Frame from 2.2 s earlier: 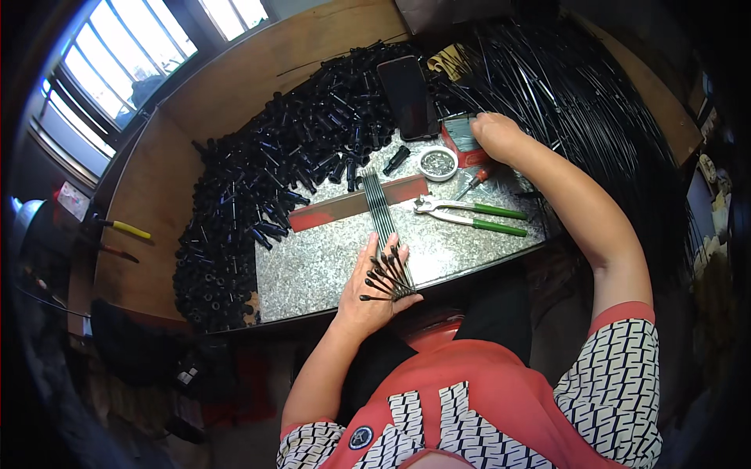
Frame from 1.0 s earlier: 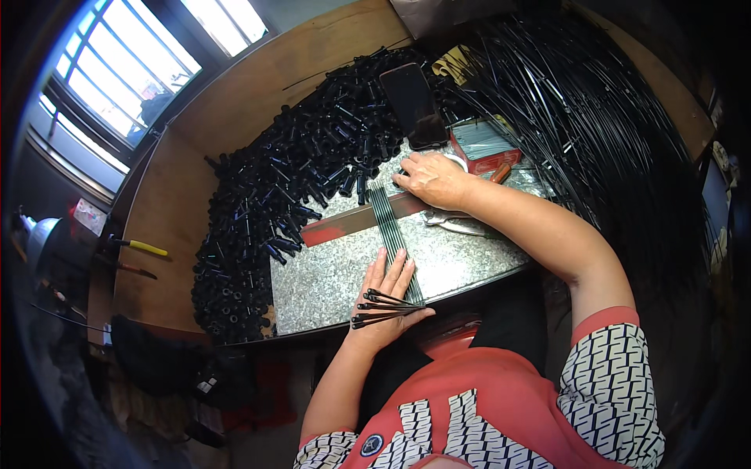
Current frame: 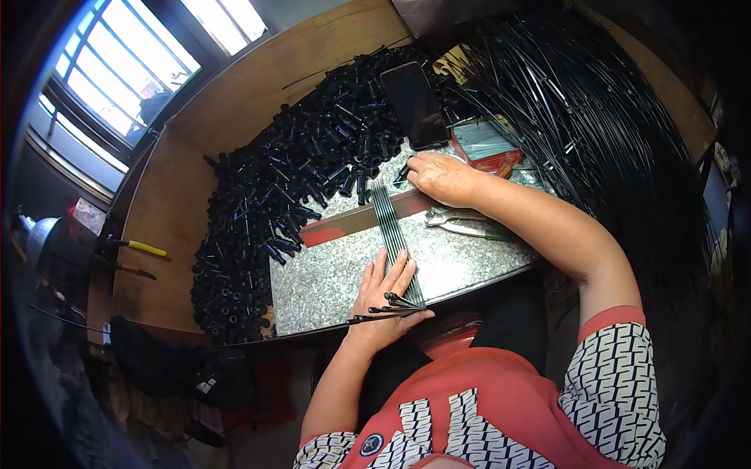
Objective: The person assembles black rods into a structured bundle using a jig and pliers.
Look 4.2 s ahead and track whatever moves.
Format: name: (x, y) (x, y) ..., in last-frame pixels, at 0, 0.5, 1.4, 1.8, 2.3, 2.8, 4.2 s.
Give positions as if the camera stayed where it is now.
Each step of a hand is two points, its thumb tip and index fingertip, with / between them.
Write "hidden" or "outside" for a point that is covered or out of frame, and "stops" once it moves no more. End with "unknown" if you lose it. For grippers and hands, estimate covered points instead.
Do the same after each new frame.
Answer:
right hand: (420, 182)/(419, 178) (414, 181)/(413, 177) (410, 182)/(411, 180) (407, 181)/(410, 179) (409, 181)/(411, 179) (410, 181)/(412, 179) (401, 190)/(398, 187)

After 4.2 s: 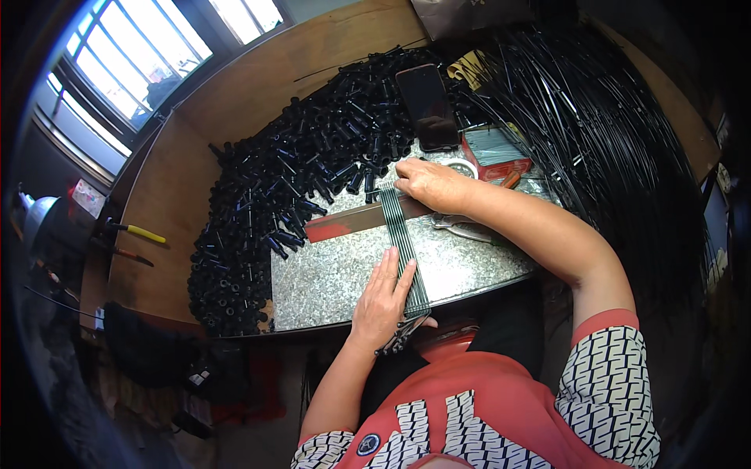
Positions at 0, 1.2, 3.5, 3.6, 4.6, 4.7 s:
right hand: (407, 191)/(404, 188) (444, 157)/(435, 153) (413, 184)/(412, 179) (413, 184)/(412, 179) (407, 186)/(404, 181) (405, 186)/(402, 182)

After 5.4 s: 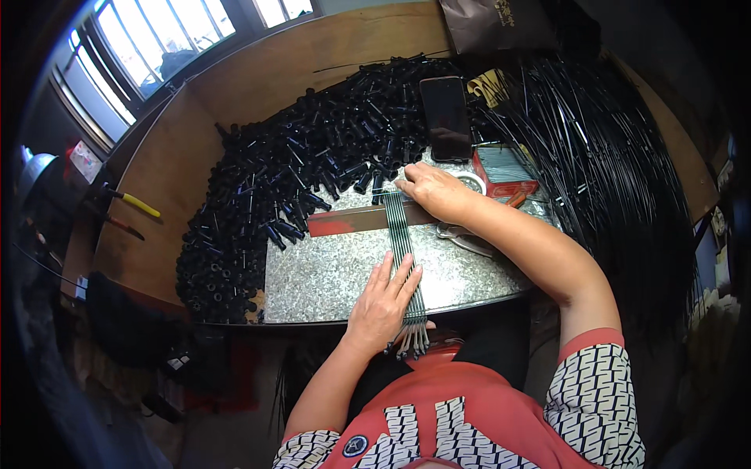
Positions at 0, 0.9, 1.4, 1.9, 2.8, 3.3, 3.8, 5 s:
bundle of black umbrella ribs: (405, 260) (405, 261) (396, 282) (402, 290) (408, 285) (415, 282) (412, 286) (405, 289)
thin metal wire: hidden hidden hidden (462, 275) (442, 290) (441, 295) (465, 286) (401, 328)
left hand: (432, 324)/(419, 269) (429, 329)/(422, 265) (438, 354)/(446, 309) (428, 309)/(421, 289) (435, 308)/(433, 290) (436, 312)/(432, 291) (445, 317)/(439, 295) (460, 331)/(457, 302)
right hand: (413, 191)/(401, 182) (512, 161)/(510, 160) (500, 198)/(497, 188) (500, 271)/(489, 266) (496, 295)/(460, 286) (494, 299)/(458, 289) (506, 287)/(491, 278) (464, 325)/(441, 301)

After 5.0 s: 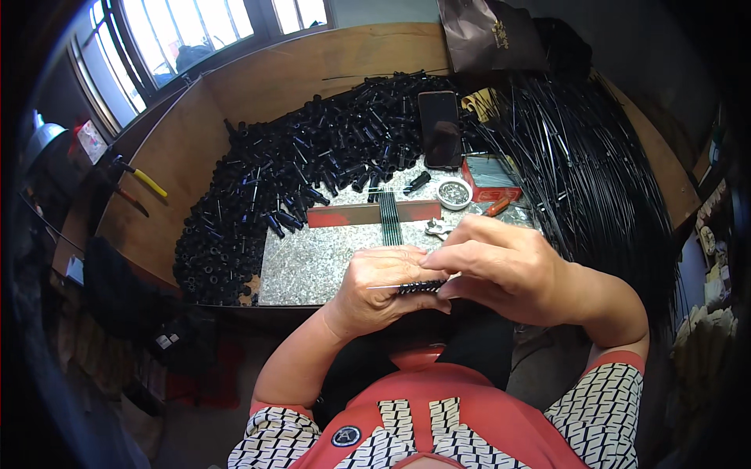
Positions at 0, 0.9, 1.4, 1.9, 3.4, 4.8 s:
bundle of black umbrella ribs: (397, 264) (482, 170) (319, 229) (384, 281) (464, 295) (413, 310)
thin metal wire: (383, 193) hidden hidden (475, 245) hidden hidden
thin metal wire: (393, 286) (291, 213) (261, 190) hidden hidden hidden
left hand: (445, 306)/(442, 277) (444, 275)/(438, 250) (340, 219)/(350, 224) (334, 274)/(357, 268) (445, 301)/(430, 229) (341, 253)/(339, 248)
right hand: (448, 289)/(428, 259) outside (367, 304)/(354, 294) (430, 254)/(400, 262) (415, 324)/(405, 314) (403, 285)/(403, 294)

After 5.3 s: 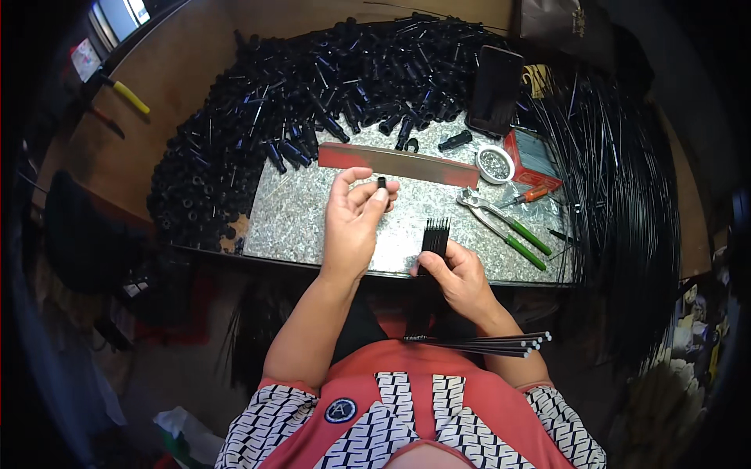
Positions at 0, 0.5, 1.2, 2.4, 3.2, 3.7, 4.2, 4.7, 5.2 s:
small black plastic notch cap: (381, 186) (399, 193) (402, 207) (410, 216) (406, 220) stops
thin metal wire: hidden (430, 221) (418, 217) (418, 221) (409, 227) (421, 229) stops
left hand: (382, 190)/(371, 171) (394, 187)/(400, 167) (396, 205)/(400, 182) (399, 226)/(409, 209) (404, 238)/(409, 216) (412, 241)/(408, 218) (390, 230)/(404, 223) (388, 226)/(410, 221) (385, 226)/(412, 223)
right hand: (422, 255)/(419, 263) (422, 254)/(418, 262) (419, 253)/(414, 262) (413, 256)/(410, 262) (410, 262)/(408, 264) (409, 263)/(425, 276) (405, 265)/(417, 274) (408, 263)/(422, 277) (410, 260)/(422, 277)

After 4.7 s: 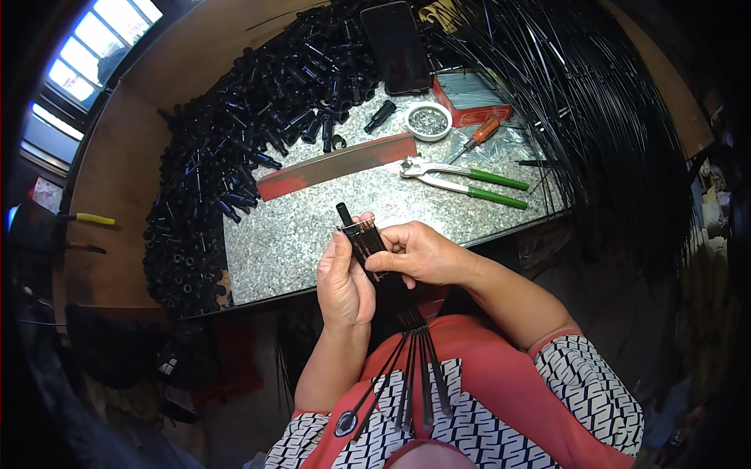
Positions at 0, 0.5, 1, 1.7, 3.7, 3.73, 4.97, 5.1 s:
small black plastic notch cap: (347, 219) (345, 224) (357, 221) (368, 210) (369, 207) (369, 207) hidden hidden
black plastic runner sleeve: (380, 116) (380, 116) (380, 116) (378, 118) (364, 178) (365, 178) (357, 192) (345, 191)
left hand: (333, 235)/(355, 220) (329, 237)/(354, 222) (339, 236)/(364, 218) (354, 225)/(382, 201) (358, 221)/(393, 212) (357, 221)/(393, 211) (350, 226)/(382, 213) (341, 226)/(373, 214)
right hand: (367, 261)/(391, 268) (367, 258)/(391, 268) (375, 258)/(379, 262) (389, 111)/(385, 108) (343, 195)/(350, 157) (342, 194)/(350, 156) (367, 237)/(371, 220) (362, 237)/(368, 216)

